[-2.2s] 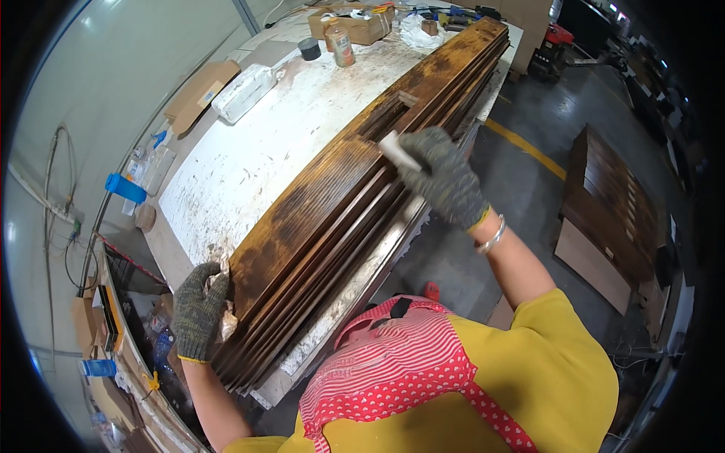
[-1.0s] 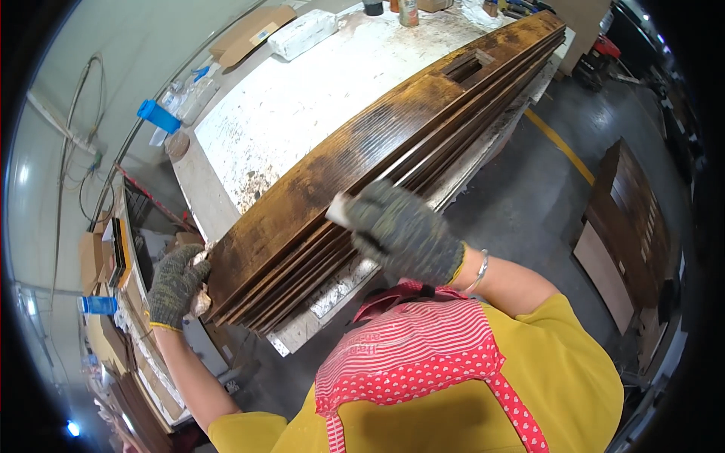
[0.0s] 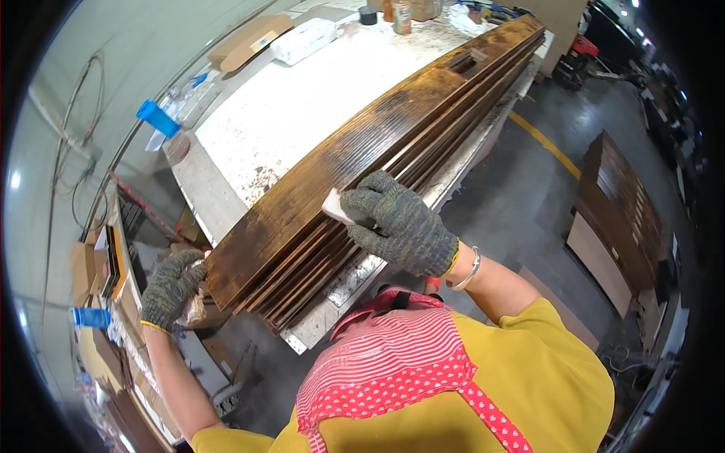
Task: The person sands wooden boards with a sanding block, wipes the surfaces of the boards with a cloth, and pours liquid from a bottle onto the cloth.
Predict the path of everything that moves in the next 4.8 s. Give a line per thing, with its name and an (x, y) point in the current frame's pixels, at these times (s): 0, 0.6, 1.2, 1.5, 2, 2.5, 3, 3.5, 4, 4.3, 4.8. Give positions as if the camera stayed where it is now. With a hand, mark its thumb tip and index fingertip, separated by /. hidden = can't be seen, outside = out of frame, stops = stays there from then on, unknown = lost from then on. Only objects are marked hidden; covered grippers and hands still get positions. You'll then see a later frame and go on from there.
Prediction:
small white sanding block: (336, 207) (406, 139) (307, 219) (254, 288) (238, 292) (245, 282) (276, 248) (338, 188) (404, 81) (226, 187) (224, 302)
stained white cloth: (194, 308) (199, 302) (198, 302) (201, 302) (203, 294) (201, 297) (198, 295) (196, 299) (177, 297) (290, 281) (290, 259)
left hand: (201, 270)/(198, 258) (202, 269)/(201, 258) (199, 277)/(208, 264) (211, 267)/(211, 251) (210, 261)/(218, 251) (209, 264)/(217, 251) (211, 262)/(210, 250) (210, 266)/(207, 251) (188, 285)/(175, 262) (315, 301)/(292, 273) (303, 276)/(290, 261)
right hand: (363, 221)/(355, 196) (415, 160)/(415, 139) (332, 240)/(318, 219) (281, 304)/(255, 289) (260, 301)/(242, 291) (271, 284)/(259, 271) (308, 255)/(290, 242) (374, 197)/(359, 176) (420, 88)/(410, 76) (243, 174)/(220, 173) (223, 283)/(216, 299)

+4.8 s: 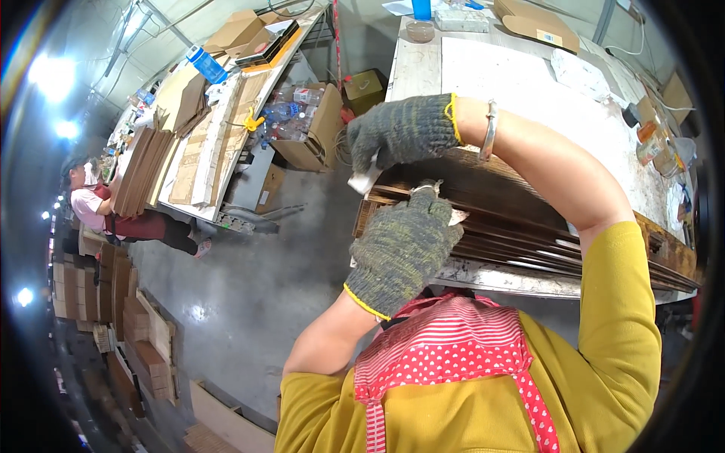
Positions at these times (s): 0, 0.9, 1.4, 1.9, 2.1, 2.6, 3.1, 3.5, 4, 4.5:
small white sanding block: (364, 179) (371, 178) (387, 131) (371, 150) (399, 108) (382, 161) (399, 105) (396, 135) (428, 136) (439, 125)
stained white cloth: (455, 216) (365, 233) (365, 235) (363, 234) (364, 232) (364, 229) (362, 229) (363, 227) (457, 219) (441, 214)
left hand: (451, 238)/(452, 217) (452, 231)/(441, 220) (453, 234)/(444, 218) (441, 235)/(445, 218) (441, 234)/(446, 216) (446, 235)/(446, 219) (446, 235)/(447, 217) (447, 233)/(443, 220) (435, 234)/(449, 216) (417, 236)/(435, 215)
right hand: (381, 166)/(361, 170) (393, 168)/(373, 165) (402, 121)/(389, 117) (386, 152)/(381, 143) (409, 114)/(409, 105) (408, 152)/(389, 144) (404, 118)/(401, 115) (404, 137)/(412, 129) (441, 141)/(438, 129) (452, 131)/(448, 120)

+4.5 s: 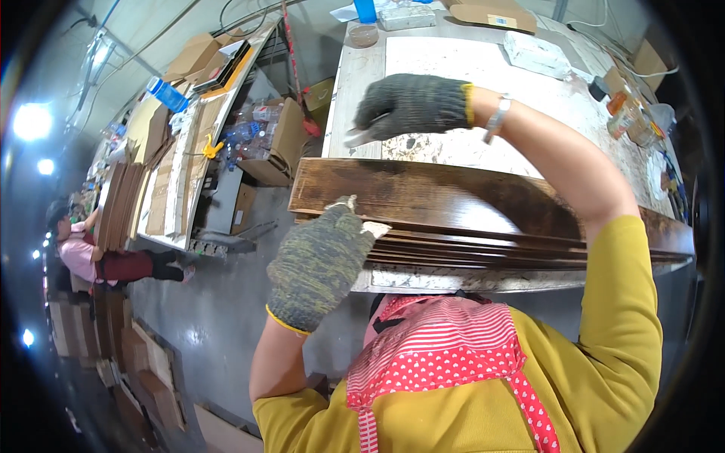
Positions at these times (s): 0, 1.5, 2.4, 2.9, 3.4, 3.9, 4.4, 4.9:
small white sanding block: (360, 138) (566, 181) (610, 178) (648, 206) (646, 206) (659, 210) (670, 214) (680, 219)
stained white cloth: (373, 229) (381, 266) (445, 239) (498, 246) (499, 248) (614, 249) (620, 263) (621, 267)
left hand: (351, 254)/(366, 230) (389, 218)/(372, 199) (454, 205)/(435, 192) (517, 190)/(491, 179) (517, 190)/(494, 182) (622, 215)/(613, 205) (622, 235)/(621, 227) (624, 230)/(620, 225)
right hand: (373, 143)/(373, 130) (562, 176)/(551, 175) (603, 177)/(592, 168) (643, 198)/(640, 201) (643, 205)/(638, 202) (652, 204)/(648, 202) (662, 212)/(654, 205) (675, 218)/(672, 212)

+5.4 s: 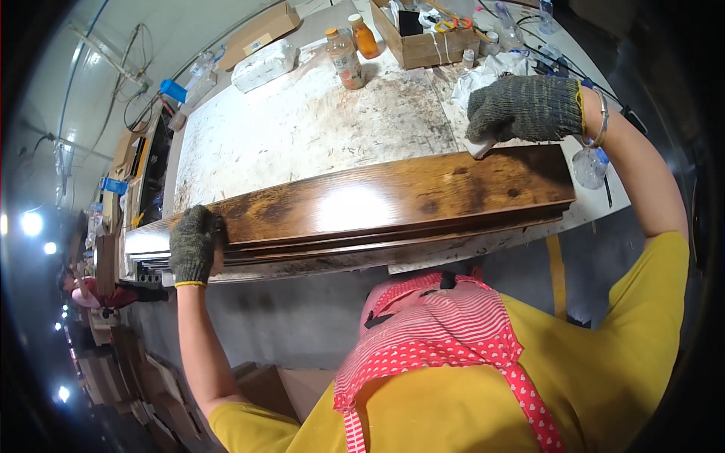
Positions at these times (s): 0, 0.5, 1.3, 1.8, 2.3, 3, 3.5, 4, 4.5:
small white sanding block: (481, 147) (461, 157) (557, 148) (545, 120) (517, 113) (487, 108) stops
stained white cloth: (216, 260) (287, 247) (284, 250) (281, 254) (281, 257) (525, 177) (512, 195) (512, 219) (526, 191)
left hand: (214, 220)/(211, 217) (293, 193)/(282, 198) (283, 196)/(272, 200) (278, 198)/(269, 204) (260, 208)/(243, 205) (518, 206)/(516, 192) (486, 188)/(477, 151) (400, 161)/(395, 151) (401, 160)/(399, 147)
right hand: (483, 138)/(469, 135) (463, 153)/(445, 153) (568, 150)/(552, 145) (548, 128)/(535, 117) (479, 103)/(474, 89) (514, 154)/(491, 154) (509, 236)/(508, 159) (531, 189)/(526, 161) (556, 172)/(553, 151)

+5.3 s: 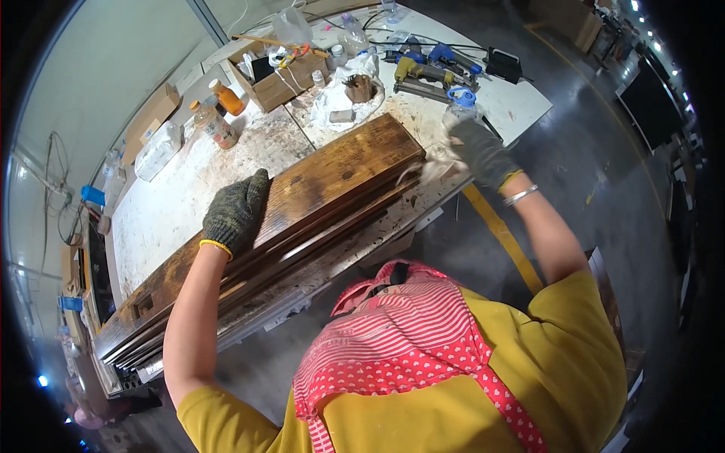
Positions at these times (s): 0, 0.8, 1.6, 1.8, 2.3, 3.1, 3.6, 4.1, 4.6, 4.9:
stained white cloth: (433, 171) (345, 179) (220, 246) (138, 311) (171, 281) (139, 309) (139, 311) (161, 295) (142, 309) (114, 344)
left hand: (265, 188)/(261, 183) (337, 197)/(315, 171) (232, 264)/(204, 249) (153, 307)/(139, 309) (187, 289)/(165, 282) (149, 304)/(136, 305) (150, 312)/(139, 318) (169, 306)/(153, 297) (149, 317)/(133, 311) (121, 340)/(116, 344)
right hand: (457, 151)/(450, 132) (334, 148)/(316, 139) (346, 149)/(333, 140) (347, 150)/(333, 140) (347, 153)/(338, 140) (339, 158)/(328, 142) (344, 155)/(333, 140) (231, 234)/(215, 202) (243, 229)/(230, 204) (249, 225)/(236, 202)

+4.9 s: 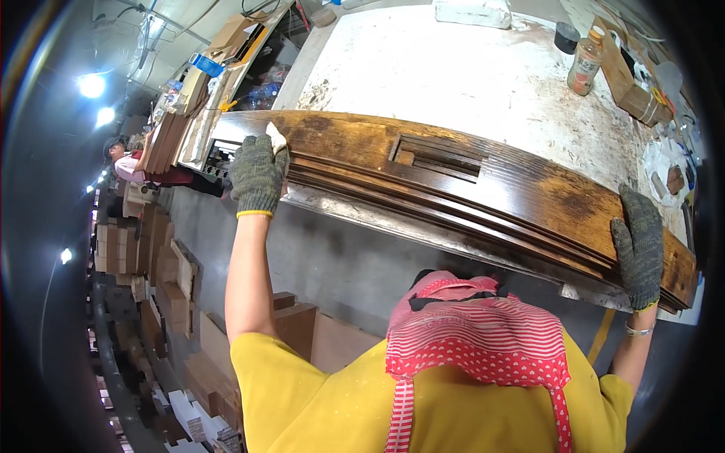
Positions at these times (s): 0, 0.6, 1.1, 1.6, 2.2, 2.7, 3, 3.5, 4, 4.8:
stained white cloth: (276, 139) (293, 118) (298, 123) (293, 120) (293, 117) (288, 120) (248, 118) (218, 124) (211, 138) (269, 118)
left hand: (295, 144)/(279, 140) (296, 133)/(284, 124) (297, 137)/(286, 121) (295, 137)/(287, 119) (297, 129)/(282, 119) (287, 136)/(277, 115) (248, 129)/(245, 121) (219, 130)/(213, 120) (216, 139)/(214, 133) (266, 138)/(265, 131)
right hand: (619, 223)/(627, 194) (539, 183)/(546, 148) (574, 188)/(578, 167) (516, 168)/(521, 140) (505, 163)/(512, 137) (483, 158)/(491, 132) (504, 157)/(510, 135) (520, 162)/(524, 140) (526, 166)/(530, 143) (528, 166)/(533, 144)

